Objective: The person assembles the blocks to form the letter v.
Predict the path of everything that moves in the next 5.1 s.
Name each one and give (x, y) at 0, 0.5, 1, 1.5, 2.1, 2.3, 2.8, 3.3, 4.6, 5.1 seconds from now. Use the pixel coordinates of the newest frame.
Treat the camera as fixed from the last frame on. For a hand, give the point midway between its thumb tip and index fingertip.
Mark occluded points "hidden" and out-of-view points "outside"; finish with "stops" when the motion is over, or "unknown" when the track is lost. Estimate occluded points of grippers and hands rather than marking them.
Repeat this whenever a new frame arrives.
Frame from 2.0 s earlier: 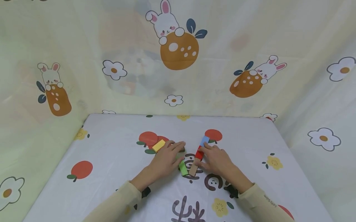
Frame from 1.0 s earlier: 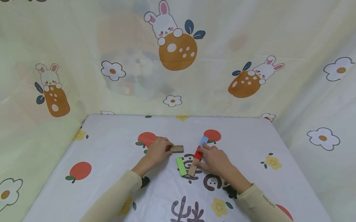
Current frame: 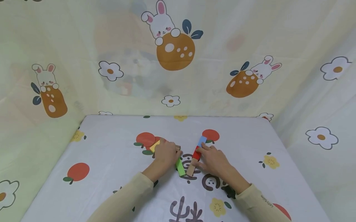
left hand: (183, 150) (179, 150) (181, 142) (181, 147) (181, 149) stops

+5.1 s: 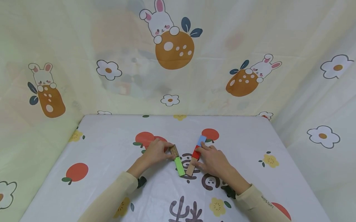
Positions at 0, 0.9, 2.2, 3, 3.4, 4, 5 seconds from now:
yellow block: hidden hidden (159, 145) (154, 147) stops
left hand: (180, 151) (181, 151) (175, 144) (163, 142) (159, 146) stops

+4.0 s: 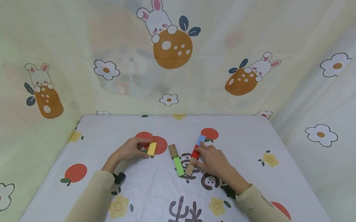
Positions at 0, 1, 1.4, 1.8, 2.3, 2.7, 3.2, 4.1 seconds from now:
yellow block: (152, 149) (152, 150) (153, 145) (156, 139) (162, 137) (167, 137) (169, 138) (170, 139)
left hand: (158, 147) (158, 148) (158, 144) (160, 138) (167, 137) (172, 136) (175, 138) (175, 139)

